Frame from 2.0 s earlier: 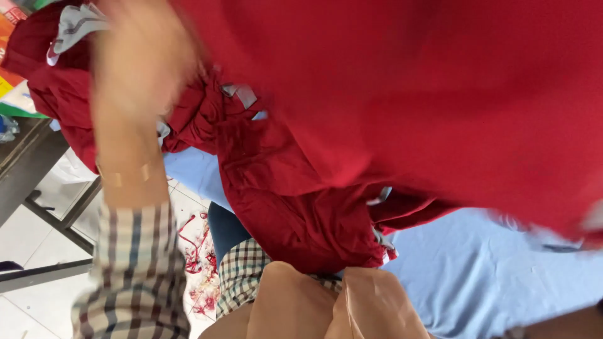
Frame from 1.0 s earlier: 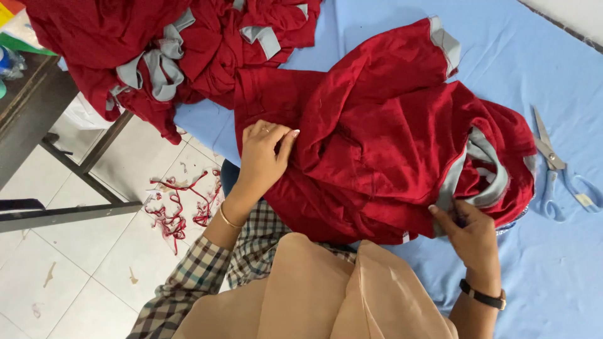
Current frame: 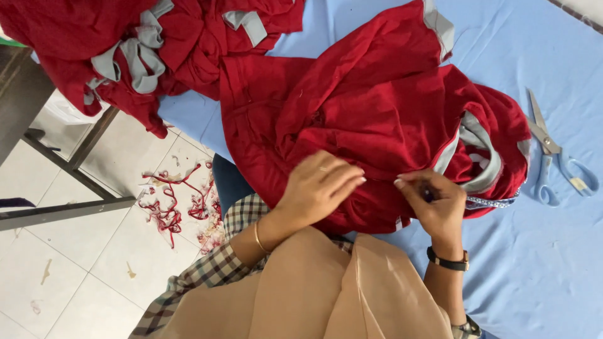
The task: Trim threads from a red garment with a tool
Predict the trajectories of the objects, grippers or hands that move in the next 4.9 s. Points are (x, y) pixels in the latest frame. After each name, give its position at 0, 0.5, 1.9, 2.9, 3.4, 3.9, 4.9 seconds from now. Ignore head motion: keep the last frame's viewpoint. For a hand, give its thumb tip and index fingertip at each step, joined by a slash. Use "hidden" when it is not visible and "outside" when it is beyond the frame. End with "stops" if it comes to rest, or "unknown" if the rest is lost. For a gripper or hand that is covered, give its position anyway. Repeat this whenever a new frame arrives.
black thread snips on a patterned cord: (427, 192) (408, 172) (409, 173) (387, 175) (359, 197) (345, 199) outside
left hand: (356, 173)/(358, 167) (358, 192)/(361, 156) (189, 178)/(192, 188) (329, 182)/(333, 181) (326, 185)/(330, 183) (329, 188)/(330, 190) (150, 168)/(153, 171)
right hand: (398, 183)/(404, 176) (384, 167)/(389, 155) (389, 167)/(392, 160) (370, 173)/(368, 179) (345, 204)/(354, 192) (335, 200)/(349, 204) (578, 301)/(567, 281)

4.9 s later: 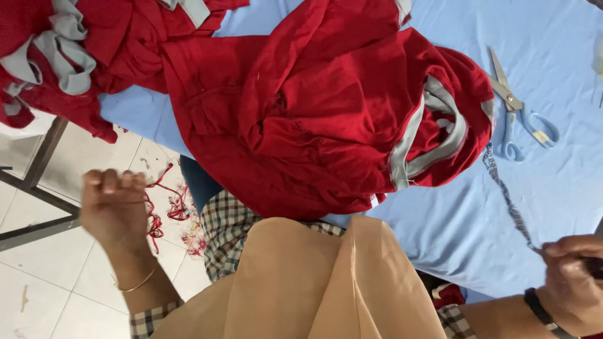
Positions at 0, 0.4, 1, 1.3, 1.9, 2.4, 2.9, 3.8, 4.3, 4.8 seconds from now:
black thread snips on a patterned cord: (592, 266) (411, 187) (417, 191) (423, 190) (409, 181) (444, 212) (441, 221) (394, 182) (426, 161) (423, 162)
left hand: (97, 178)/(101, 180) (196, 145)/(188, 139) (389, 166)/(388, 164) (387, 170)/(384, 169) (386, 170)/(384, 167) (384, 168)/(384, 167) (388, 170)/(387, 165) (390, 180)/(387, 178) (388, 153)/(389, 152) (400, 143)/(395, 136)
right hand: (550, 255)/(540, 236) (386, 182)/(402, 177) (394, 182)/(410, 178) (402, 181)/(410, 181) (391, 175)/(404, 166) (419, 209)/(421, 209) (420, 222)/(425, 216) (392, 184)/(397, 188) (405, 151)/(407, 157) (402, 153)/(398, 158)

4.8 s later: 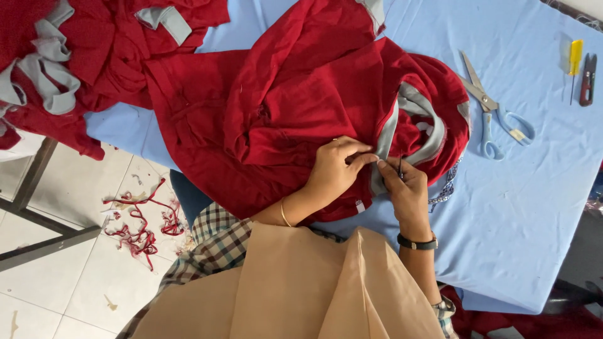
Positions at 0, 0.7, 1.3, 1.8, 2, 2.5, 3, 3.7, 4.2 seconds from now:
red T-shirt with grey trim: (337, 104) (339, 104) (340, 104) (338, 105) (340, 117) (327, 133) (348, 129) (323, 139) (321, 137)
black thread snips on a patterned cord: (400, 170) (406, 174) (381, 169) (394, 175) (422, 186) (389, 173) (468, 189) (366, 189) (352, 190)
left hand: (376, 154)/(372, 147) (362, 152)/(362, 149) (369, 158)/(368, 157) (357, 162)/(358, 170) (296, 190)/(296, 212) (147, 204)/(140, 197) (230, 92)/(228, 117) (217, 184)/(219, 175) (316, 186)/(299, 173)
right hand: (380, 163)/(376, 168) (390, 168)/(394, 173) (373, 171)/(387, 181) (384, 168)/(390, 183) (424, 167)/(413, 180) (374, 164)/(380, 181) (463, 170)/(462, 205) (341, 180)/(358, 169) (324, 197)/(344, 175)

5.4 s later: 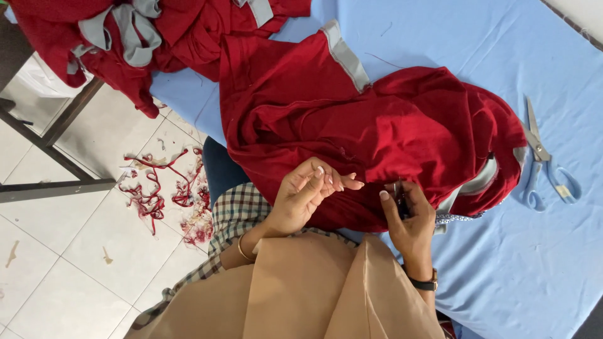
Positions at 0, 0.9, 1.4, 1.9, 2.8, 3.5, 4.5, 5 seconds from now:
red T-shirt with grey trim: (382, 139) (381, 137) (383, 138) (380, 141) (380, 141) (380, 141) (375, 149) (370, 147)
black thread snips on a patterned cord: (399, 200) (395, 192) (383, 177) (367, 193) (378, 187) (353, 184) (368, 175) (380, 162)
left hand: (321, 170)/(332, 182) (331, 180)/(338, 189) (320, 162)/(331, 165) (316, 173)/(326, 177) (309, 168)/(320, 177) (328, 173)/(333, 178) (275, 218)/(286, 229) (104, 234)/(38, 243)
right hand: (384, 192)/(390, 188) (382, 185)/(388, 186) (364, 175)/(372, 168) (353, 191)/(363, 194) (365, 182)/(370, 189) (343, 183)/(356, 182) (356, 171)/(361, 174) (373, 163)/(377, 176)

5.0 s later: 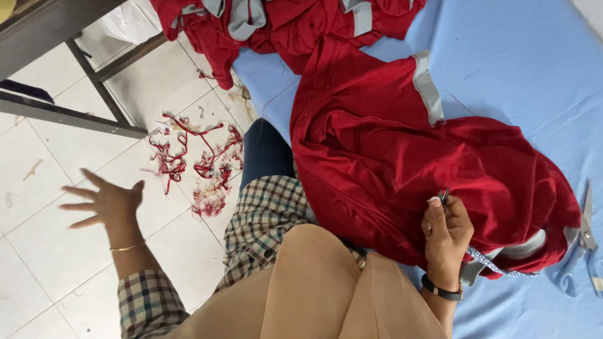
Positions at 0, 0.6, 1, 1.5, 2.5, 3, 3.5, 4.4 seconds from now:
red T-shirt with grey trim: (438, 184) (435, 184) (438, 184) (431, 185) (442, 180) (479, 192) (443, 170) (460, 178)
black thread snips on a patterned cord: (444, 201) (441, 201) (441, 202) (440, 200) (500, 252) (597, 306) (569, 274) (589, 266)
left hand: (145, 182)/(86, 171) (297, 150)/(294, 163) (220, 155)/(225, 158) (307, 164)/(300, 181) (182, 128)/(187, 111) (433, 181)/(437, 183) (331, 84)/(327, 70) (395, 186)/(388, 189)
right hand: (436, 199)/(435, 213) (434, 199)/(433, 213) (434, 200)/(431, 210) (433, 197)/(432, 210) (489, 235)/(471, 241) (574, 276)/(576, 280) (529, 243)/(559, 243) (569, 241)/(582, 235)

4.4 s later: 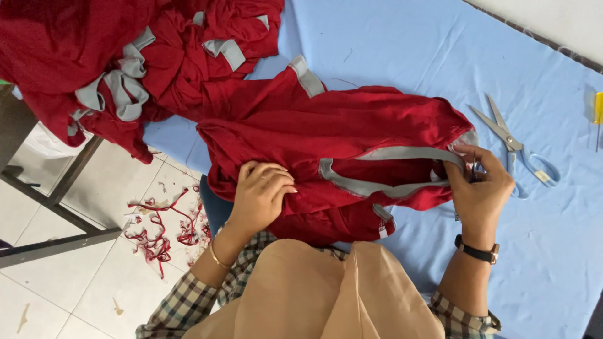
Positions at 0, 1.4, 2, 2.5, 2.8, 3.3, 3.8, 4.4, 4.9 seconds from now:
red T-shirt with grey trim: (339, 151) (326, 157) (329, 162) (328, 162) (329, 161) (332, 159) (333, 159) (329, 160) (325, 158)
black thread snips on a patterned cord: (474, 171) (377, 138) (351, 204) (351, 215) (337, 225) (340, 221) (341, 219) (315, 210) (364, 163)
left hand: (293, 182)/(290, 188) (251, 139)/(251, 133) (316, 205)/(316, 202) (308, 204)/(307, 207) (311, 205)/(309, 207) (314, 208)/(313, 212) (296, 198)/(298, 203) (299, 205)/(299, 212) (252, 237)/(254, 237)
right hand: (452, 158)/(457, 149) (362, 130)/(373, 132) (335, 199)/(335, 197) (336, 214)/(337, 207) (328, 228)/(336, 223) (329, 224)/(339, 219) (327, 219)/(337, 214) (311, 213)/(321, 214) (364, 139)/(354, 149)

